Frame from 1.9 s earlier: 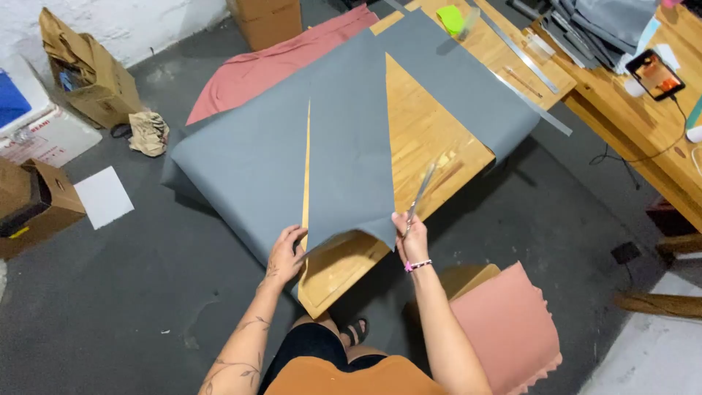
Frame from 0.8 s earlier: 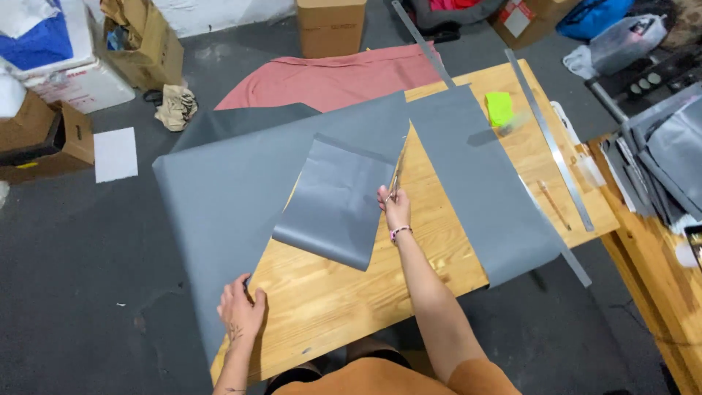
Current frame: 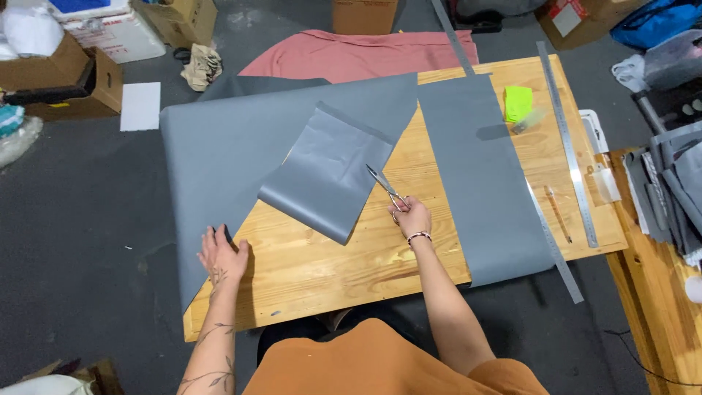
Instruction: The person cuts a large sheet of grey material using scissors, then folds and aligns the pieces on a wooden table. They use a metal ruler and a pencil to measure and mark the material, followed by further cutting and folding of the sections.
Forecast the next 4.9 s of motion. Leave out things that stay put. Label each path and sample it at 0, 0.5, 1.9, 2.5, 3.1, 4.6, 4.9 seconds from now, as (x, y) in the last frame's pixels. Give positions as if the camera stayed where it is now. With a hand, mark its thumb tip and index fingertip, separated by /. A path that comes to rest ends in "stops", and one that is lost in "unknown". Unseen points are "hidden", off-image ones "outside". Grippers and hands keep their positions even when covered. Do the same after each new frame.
metal scissors: (387, 188) (390, 204) (377, 184) (342, 168) (348, 173) stops
rectangular grey fabric strip: (483, 181) (483, 181) (483, 181) (483, 181) (483, 181) (439, 171) (441, 179)
left hand: (243, 242)/(222, 226) (247, 247)/(229, 227) (187, 314)/(156, 306) (356, 259)/(348, 243) (387, 289)/(382, 275) (400, 235)/(402, 232) (403, 240)/(404, 244)
right hand: (389, 211)/(396, 208) (377, 225)/(379, 231) (365, 200)/(363, 210) (359, 182)/(358, 175) (416, 213)/(414, 210) (510, 249)/(507, 212) (484, 246)/(483, 246)

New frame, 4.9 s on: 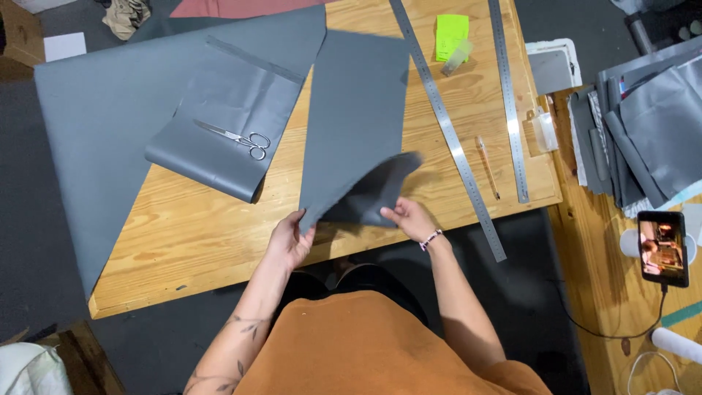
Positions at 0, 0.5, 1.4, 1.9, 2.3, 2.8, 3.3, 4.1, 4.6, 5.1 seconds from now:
rectangular grey fabric strip: (355, 137) (366, 149) (359, 168) (362, 170) (361, 170) (364, 169) (369, 170) (357, 175) (354, 176) (361, 176)
left hand: (303, 210)/(306, 213) (314, 206)/(298, 193) (375, 249)/(369, 253) (339, 201)/(336, 193) (344, 208)/(355, 196) (373, 211)/(374, 214) (300, 166)/(296, 164) (286, 205)/(288, 203) (277, 207)/(282, 202) (282, 160)/(279, 171)
right hand: (391, 212)/(392, 210) (394, 182)/(396, 186) (399, 156)/(407, 152) (410, 149)/(406, 146) (437, 146)/(446, 136) (453, 160)/(444, 161) (419, 194)/(438, 168) (412, 167)/(425, 147) (410, 165)/(434, 152) (430, 170)/(437, 176)

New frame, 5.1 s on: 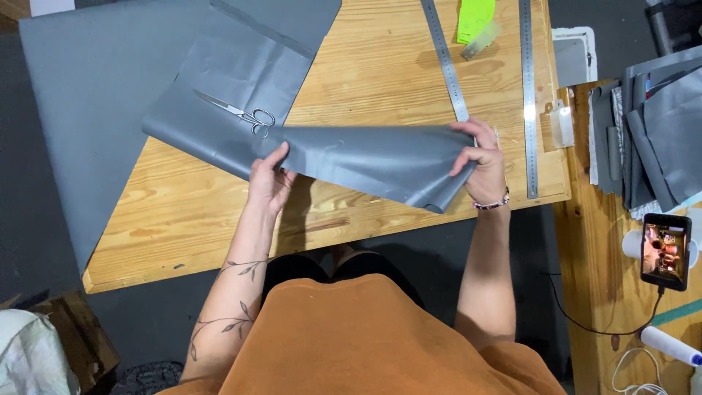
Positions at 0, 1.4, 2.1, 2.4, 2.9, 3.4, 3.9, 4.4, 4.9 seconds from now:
rectangular grey fabric strip: (367, 162) (353, 152) stops
left hand: (287, 142)/(283, 153) (312, 176)/(303, 149) (320, 213)/(302, 151) (319, 212)/(301, 152) (317, 210)/(300, 149) (307, 208)/(302, 138) stops
right hand: (442, 162)/(449, 169) (376, 159)/(386, 133) (377, 158)/(388, 131) (333, 149)/(335, 122) (305, 153)/(305, 122) (305, 151)/(304, 120) (324, 198)/(325, 162) (328, 195)/(339, 157) (379, 145)/(409, 120)

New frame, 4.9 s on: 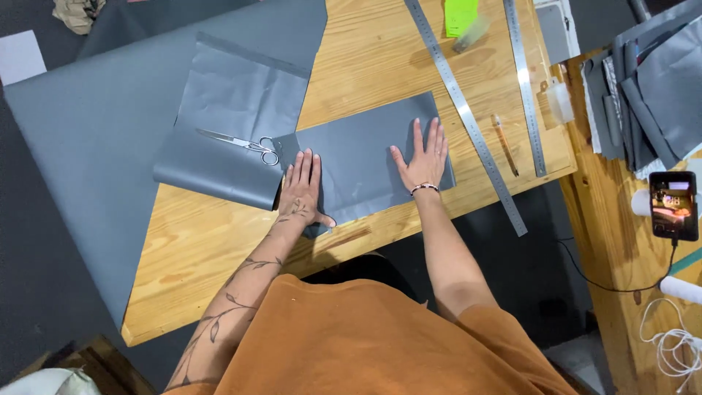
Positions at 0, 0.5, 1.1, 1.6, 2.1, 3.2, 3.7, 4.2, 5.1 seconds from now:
shorter steel ruler: (522, 71) (522, 71) (522, 71) (518, 32) outside (425, 105) (432, 102) (432, 99) (426, 91)
left hand: (332, 228)/(317, 157) (332, 230)/(318, 158) (333, 227)/(320, 155) (331, 226)/(320, 153) (329, 174)/(322, 152) (331, 211)/(324, 153) (331, 223)/(319, 156) (333, 215)/(322, 155) (336, 227)/(319, 156)
right hand: (391, 149)/(416, 120) (385, 115)/(425, 94) (415, 160)/(432, 132) (505, 91)/(528, 75) (518, 76)/(521, 72) (458, 92)/(460, 90) (458, 91)/(469, 86) (458, 89)/(471, 80) (442, 92)/(444, 79)

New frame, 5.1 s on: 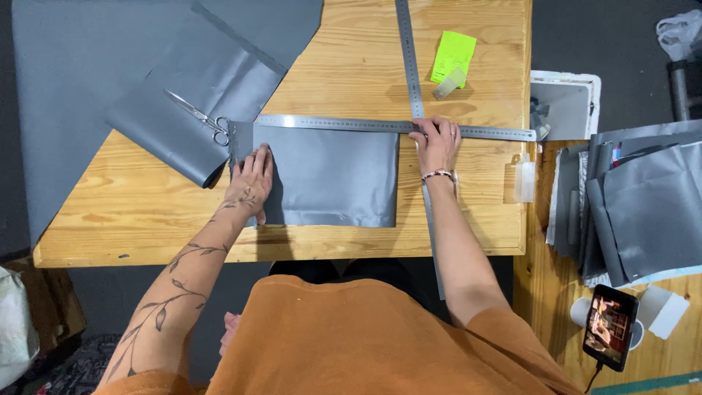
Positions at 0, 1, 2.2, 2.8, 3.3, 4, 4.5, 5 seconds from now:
small translucent pin container: (449, 83) (400, 106) (337, 95) (338, 68) stops
left hand: (262, 226)/(268, 153) (282, 165)/(273, 150) (331, 105)/(330, 84) (342, 79)/(337, 55) (265, 163)/(266, 154) (253, 126)/(254, 116) (258, 134)/(258, 121) (253, 130)/(255, 125)
right hand: (410, 133)/(416, 121) (392, 110)/(403, 90) (343, 82)/(339, 78) (374, 78)/(374, 77) (388, 88)/(390, 85) (297, 159)/(298, 157) (268, 152)/(272, 149) (258, 151)/(263, 149)

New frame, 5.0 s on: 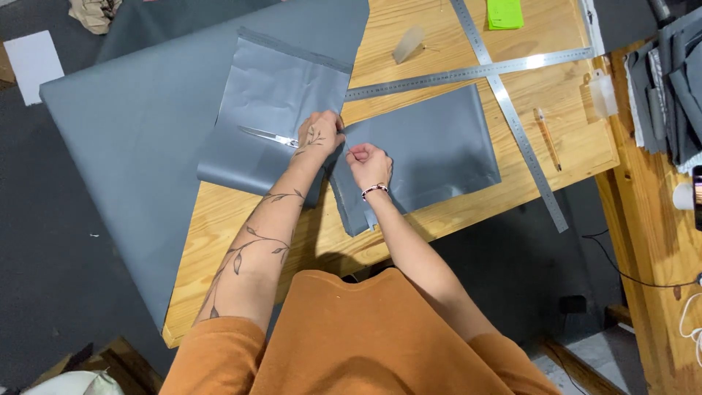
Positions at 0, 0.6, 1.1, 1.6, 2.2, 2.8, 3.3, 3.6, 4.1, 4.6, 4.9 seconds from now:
left hand: (341, 136)/(340, 131) (342, 135)/(343, 134) (333, 127)/(336, 120) (370, 210)/(357, 149) (371, 217)/(356, 149) (371, 217)/(369, 168) (374, 217)/(368, 203) (370, 223)/(370, 203) stops
right hand: (349, 155)/(351, 152) (351, 151)/(352, 147) (354, 145)/(366, 147) (408, 105)/(406, 112) (436, 56)/(437, 59) (376, 208)/(376, 205) (373, 220)/(376, 217) (373, 219)/(374, 215) (372, 216)/(374, 214) (372, 213)/(379, 211) (373, 217)/(388, 217)

